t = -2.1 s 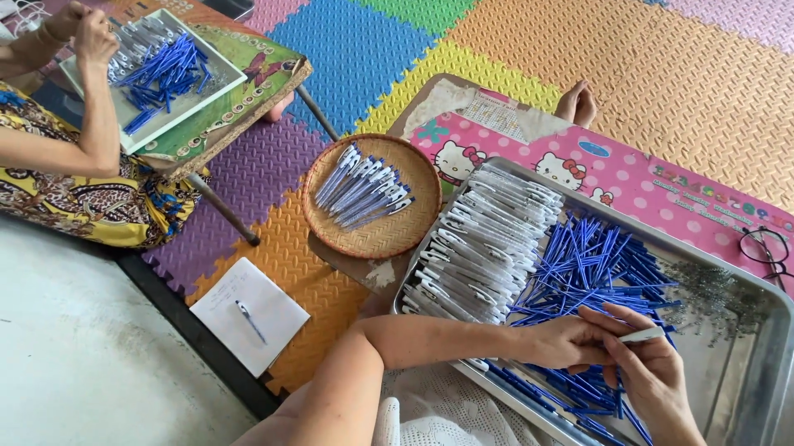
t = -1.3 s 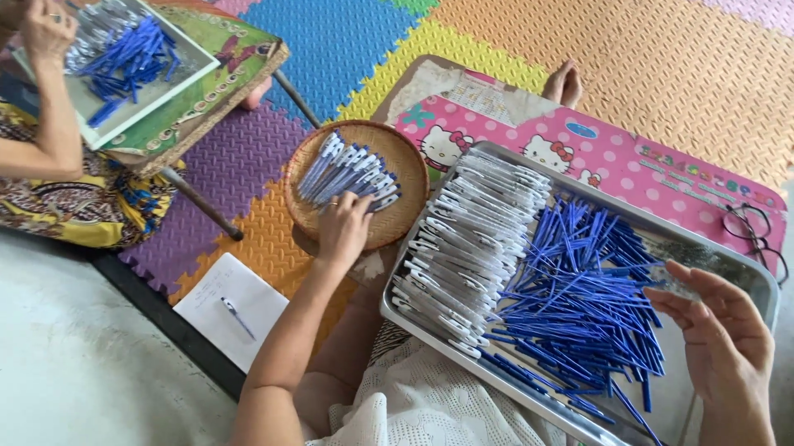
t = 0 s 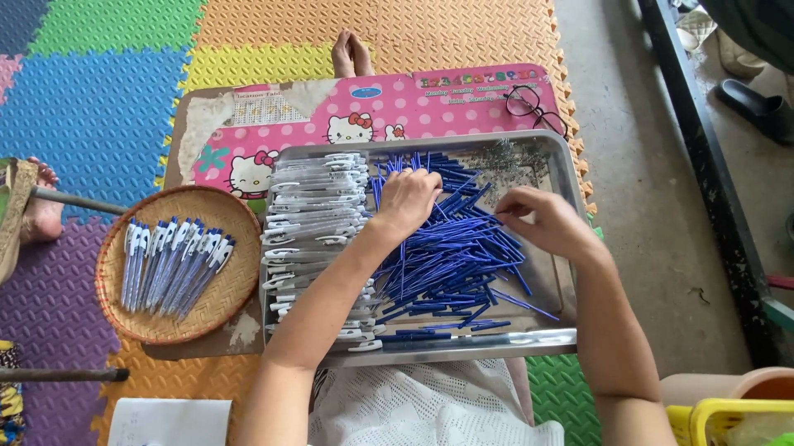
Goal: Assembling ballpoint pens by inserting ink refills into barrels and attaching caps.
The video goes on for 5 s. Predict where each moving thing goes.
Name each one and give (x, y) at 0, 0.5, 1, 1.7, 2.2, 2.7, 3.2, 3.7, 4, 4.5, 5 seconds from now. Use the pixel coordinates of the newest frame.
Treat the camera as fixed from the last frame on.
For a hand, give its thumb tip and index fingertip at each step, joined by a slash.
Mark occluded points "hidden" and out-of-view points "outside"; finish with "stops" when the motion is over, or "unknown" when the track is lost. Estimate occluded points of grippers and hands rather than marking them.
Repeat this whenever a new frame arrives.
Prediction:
thin blue ink refill: (481, 218) (544, 180) (563, 162) (514, 200) (482, 215) (455, 221) (496, 196) (492, 198) (492, 198) (493, 215) (481, 220)
tiny metal spring: hidden hidden (513, 165) (434, 223) (440, 231) (443, 227) (476, 205) (470, 208) (472, 209) hidden hidden
clear pen barrel with white clip: hidden hidden hidden hidden hidden hidden hidden hidden (330, 242) (375, 237) (389, 246)
left hand: (438, 194)/(436, 192) (510, 203)/(502, 193) (518, 171)/(518, 159) (441, 232)/(435, 221) (439, 237)/(435, 230) (438, 233)/(434, 228) (362, 224)/(360, 215) (347, 241)/(342, 235) (342, 252)/(336, 243) (399, 241)/(395, 220) (417, 251)/(419, 235)
right hand: (500, 222)/(498, 212) (584, 167)/(583, 165) (617, 157)/(608, 156) (539, 194)/(539, 191) (520, 201)/(521, 196) (491, 204)/(473, 206) (520, 185)/(508, 184) (515, 188)/(502, 187) (512, 191)/(499, 189) (507, 215)/(494, 205) (497, 217)/(485, 211)

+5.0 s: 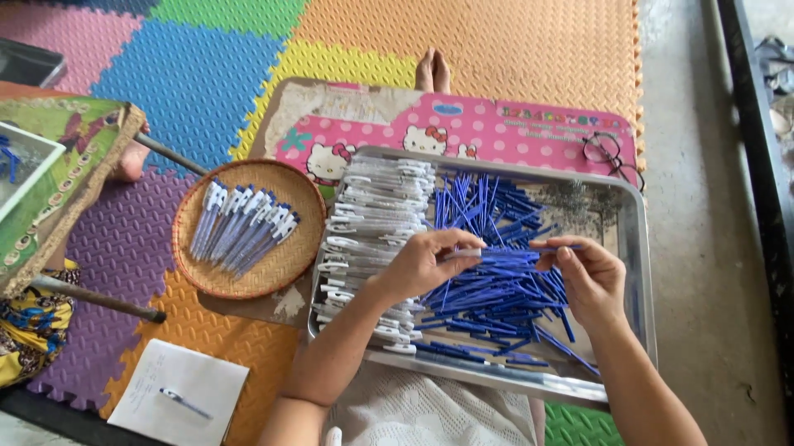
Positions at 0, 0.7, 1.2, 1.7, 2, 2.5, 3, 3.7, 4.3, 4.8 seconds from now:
thin blue ink refill: (546, 250) (510, 266) hidden hidden hidden hidden hidden hidden hidden hidden
clear pen barrel with white clip: (452, 254) (479, 275) (475, 252) (402, 206) (416, 216) (449, 226) (465, 245) (463, 247) (483, 272) (491, 285)
blue plastic pen plunger: hidden hidden hidden (539, 229) (528, 237) (509, 250) (502, 263) (515, 264) (549, 258) (543, 263)
left hand: (477, 265)/(483, 250) (490, 281)/(508, 275) (487, 257)/(503, 250) (400, 197)/(412, 180) (417, 208)/(432, 192) (467, 244)/(470, 227) (481, 263)/(483, 259) (486, 280)/(487, 266) (497, 297)/(504, 289) (505, 296)/(513, 302)
right hand: (564, 251)/(552, 242) (518, 265)/(510, 257) (504, 269)/(501, 227) (544, 245)/(541, 237) (524, 239)/(521, 235) (506, 259)/(501, 249) (503, 275)/(498, 265) (527, 268)/(516, 258) (578, 255)/(568, 247) (555, 260)/(555, 250)

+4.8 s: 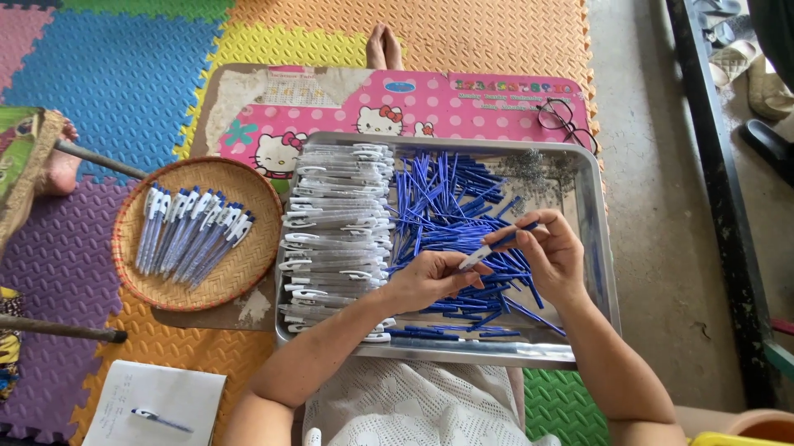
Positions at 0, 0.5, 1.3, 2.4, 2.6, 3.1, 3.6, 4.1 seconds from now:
clear pen barrel with white clip: (463, 265) (467, 260) (467, 257) (460, 254) (471, 258) (479, 258) (484, 269) (482, 287)
blue plastic pen plunger: (512, 237) (504, 233) (496, 229) (487, 225) (497, 233) (504, 225) (513, 238) (512, 253)
left hand: (478, 275)/(487, 279) (475, 273)/(486, 273) (477, 270)/(490, 271) (469, 264)/(485, 251) (479, 275)/(494, 264) (476, 276)/(491, 278) (479, 291)/(494, 295) (478, 307)/(497, 317)
right hand: (524, 232)/(522, 222) (508, 233)/(499, 225) (505, 235)/(497, 206) (491, 246)/(483, 226) (501, 237)/(496, 232) (499, 242)/(497, 228) (517, 233)/(509, 232) (519, 249)/(508, 245)

